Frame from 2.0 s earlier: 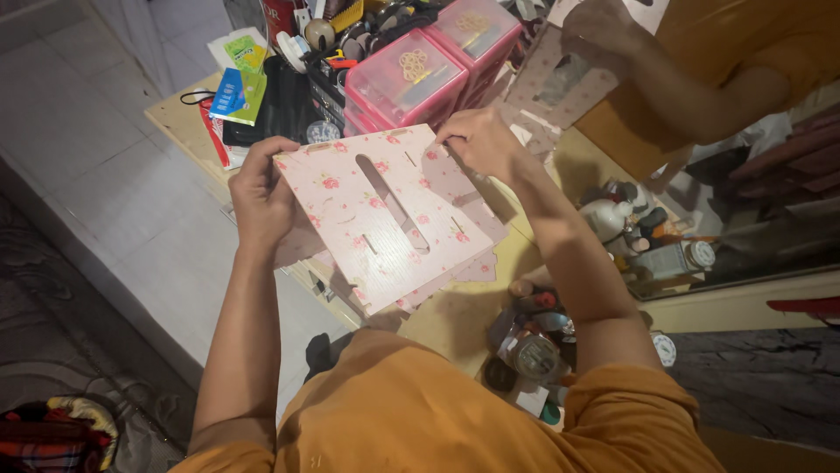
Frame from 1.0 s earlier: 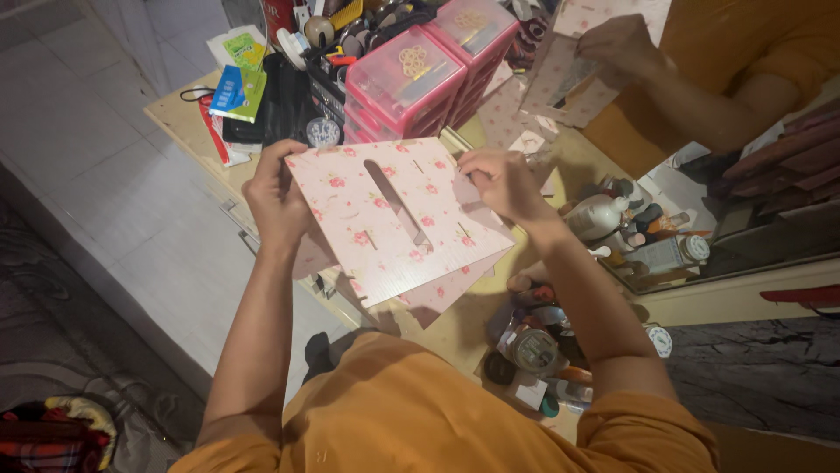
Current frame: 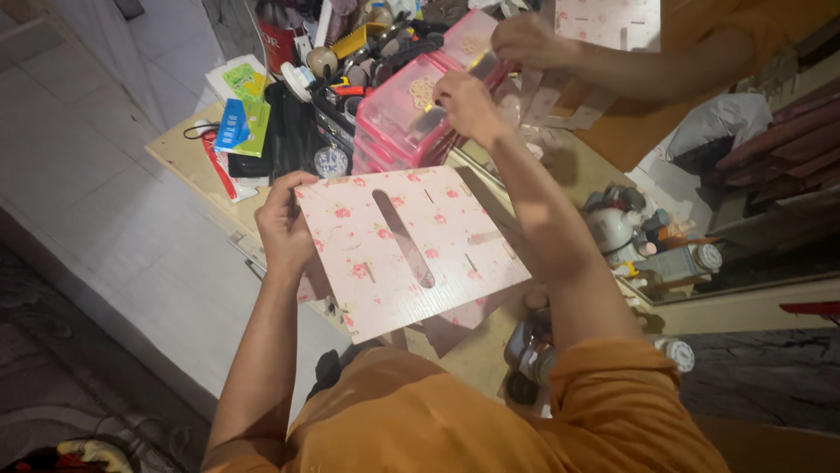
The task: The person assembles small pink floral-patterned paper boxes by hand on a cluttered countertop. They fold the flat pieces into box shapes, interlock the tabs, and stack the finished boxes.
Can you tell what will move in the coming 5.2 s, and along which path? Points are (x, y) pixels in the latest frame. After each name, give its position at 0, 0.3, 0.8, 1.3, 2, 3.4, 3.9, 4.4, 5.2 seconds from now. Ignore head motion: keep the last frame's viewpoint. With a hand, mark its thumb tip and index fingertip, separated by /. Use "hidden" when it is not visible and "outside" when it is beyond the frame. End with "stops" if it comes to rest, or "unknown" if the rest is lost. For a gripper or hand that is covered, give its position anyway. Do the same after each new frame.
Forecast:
pink floral slotted box, partly assembled: (408, 247) (408, 239) (420, 243) (420, 245) (445, 221) (433, 290) (436, 286) (449, 300) (470, 298)
flat pink floral panel with tabs: (312, 282) (312, 282) (312, 282) (312, 282) (312, 282) (312, 282) (312, 282) (359, 254) (362, 252)
left hand: (321, 197)/(312, 179) (322, 192)/(316, 173) (335, 191)/(328, 175) (344, 186)/(331, 171) (376, 177)/(377, 147) (370, 219)/(371, 216) (346, 228)/(356, 207) (335, 231)/(331, 218) (402, 243)/(414, 225)
right hand: (443, 98)/(439, 97) (503, 191)/(502, 189) (536, 247)/(530, 243) (542, 268)/(535, 262) (512, 284)/(499, 243) (503, 352)/(542, 327) (472, 244)/(458, 228) (475, 277)/(475, 270) (492, 281)/(482, 272)

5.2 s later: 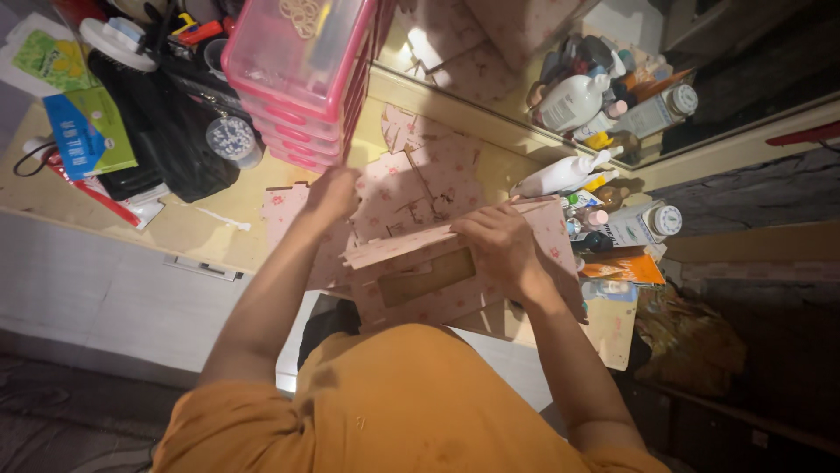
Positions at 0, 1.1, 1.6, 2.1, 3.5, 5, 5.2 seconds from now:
pink floral slotted box, partly assembled: (453, 263) (427, 301) (411, 247) (459, 280) (467, 278) (448, 278) (448, 278)
flat pink floral panel with tabs: (312, 230) (252, 352) outside outside (525, 289) (454, 408) (474, 403)
left hand: (355, 195)/(361, 168) (256, 206)/(255, 197) (182, 242)/(178, 236) (315, 261)/(311, 257) (413, 155)/(425, 150) (411, 241)/(405, 250) (426, 236)/(422, 244)
right hand: (472, 235)/(458, 229) (443, 241)/(452, 235) (454, 156)/(438, 144) (503, 180)/(488, 160) (487, 261)/(494, 249) (435, 302)/(438, 260) (462, 283)/(455, 259)

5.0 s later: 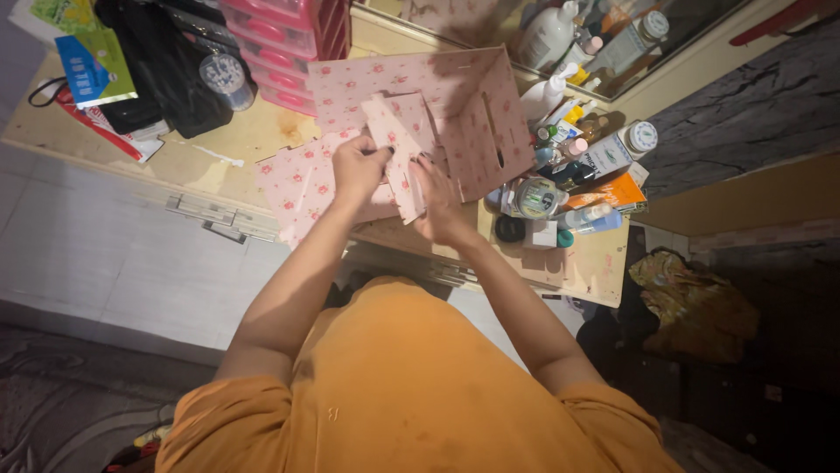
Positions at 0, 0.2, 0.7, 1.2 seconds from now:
flat pink floral panel with tabs: (398, 155) (410, 150) (451, 135) (405, 136)
left hand: (391, 150)/(385, 159) (402, 138)/(400, 147) (311, 121)/(314, 106) (282, 202)/(252, 200)
right hand: (418, 215)/(417, 167) (442, 194)/(432, 163) (458, 178)/(458, 169) (438, 138)/(441, 137)

